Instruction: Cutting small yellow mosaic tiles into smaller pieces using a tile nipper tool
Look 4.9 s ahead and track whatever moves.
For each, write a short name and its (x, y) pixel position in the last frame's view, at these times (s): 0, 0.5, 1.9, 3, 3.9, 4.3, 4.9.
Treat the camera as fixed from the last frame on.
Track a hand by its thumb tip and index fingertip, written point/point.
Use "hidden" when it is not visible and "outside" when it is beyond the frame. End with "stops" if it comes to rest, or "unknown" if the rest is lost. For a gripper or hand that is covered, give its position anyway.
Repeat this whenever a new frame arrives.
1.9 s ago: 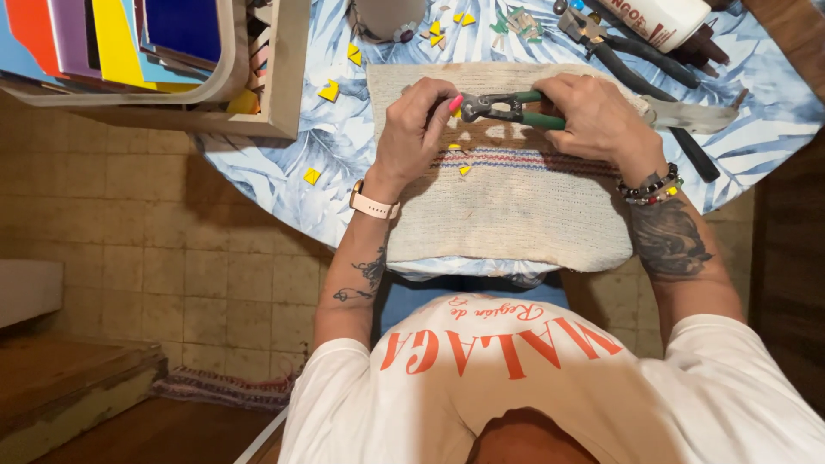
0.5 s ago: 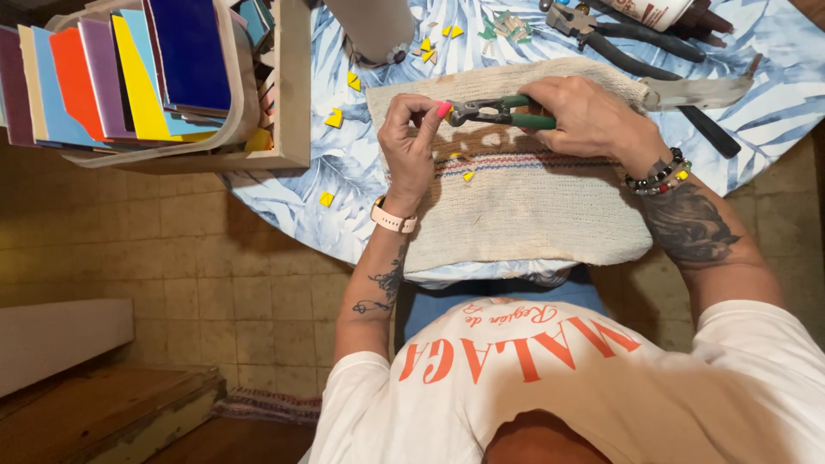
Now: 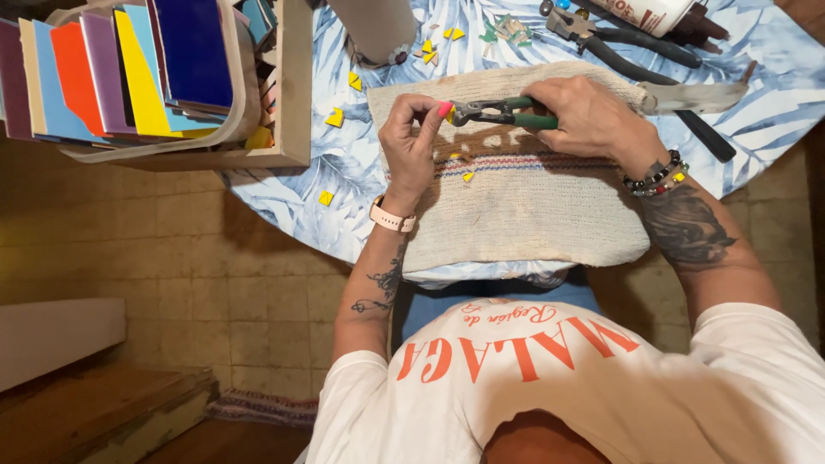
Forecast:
small yellow mosaic tile piece: (451, 112) (448, 115) (449, 119) (451, 118) (457, 125) stops
left hand: (441, 106)/(440, 110) (430, 103)/(439, 109) (442, 115)/(444, 132) (446, 116)/(449, 129) (452, 122)/(452, 137) stops
right hand: (544, 127)/(534, 107) (542, 126)/(538, 113) (548, 128)/(533, 109) (550, 126)/(540, 112) (548, 130)/(551, 113) stops

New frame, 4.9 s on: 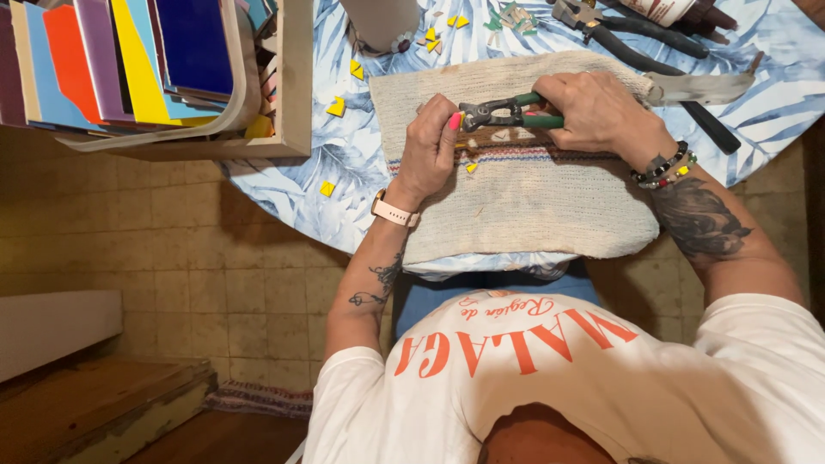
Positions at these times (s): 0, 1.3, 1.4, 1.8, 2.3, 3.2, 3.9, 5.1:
right hand: (544, 121)/(554, 104) (542, 120)/(533, 84) (542, 122)/(532, 83) (544, 122)/(531, 85) (556, 114)/(560, 106) (540, 123)/(527, 87) (530, 116)/(537, 98) (532, 117)/(534, 97)

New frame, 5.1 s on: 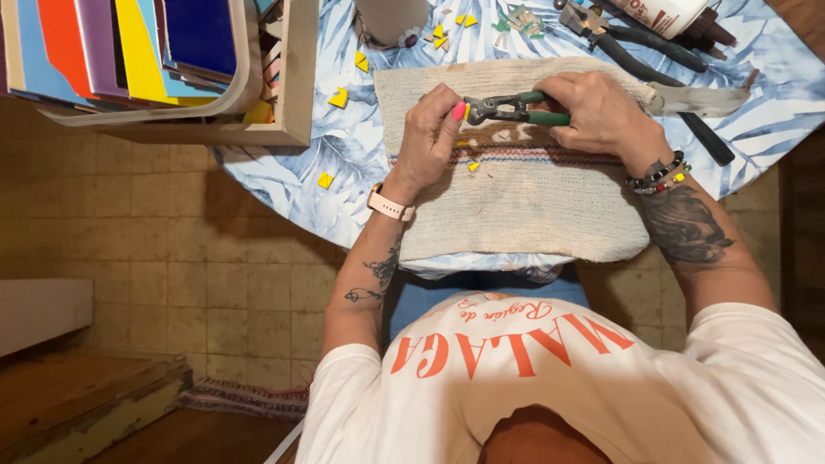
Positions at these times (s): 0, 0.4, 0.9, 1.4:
small yellow mosaic tile piece: (467, 111) (462, 100) (452, 90) (363, 75)
left hand: (462, 106)/(458, 123) (455, 98)/(458, 116) (445, 93)/(455, 104) (351, 75)/(353, 80)

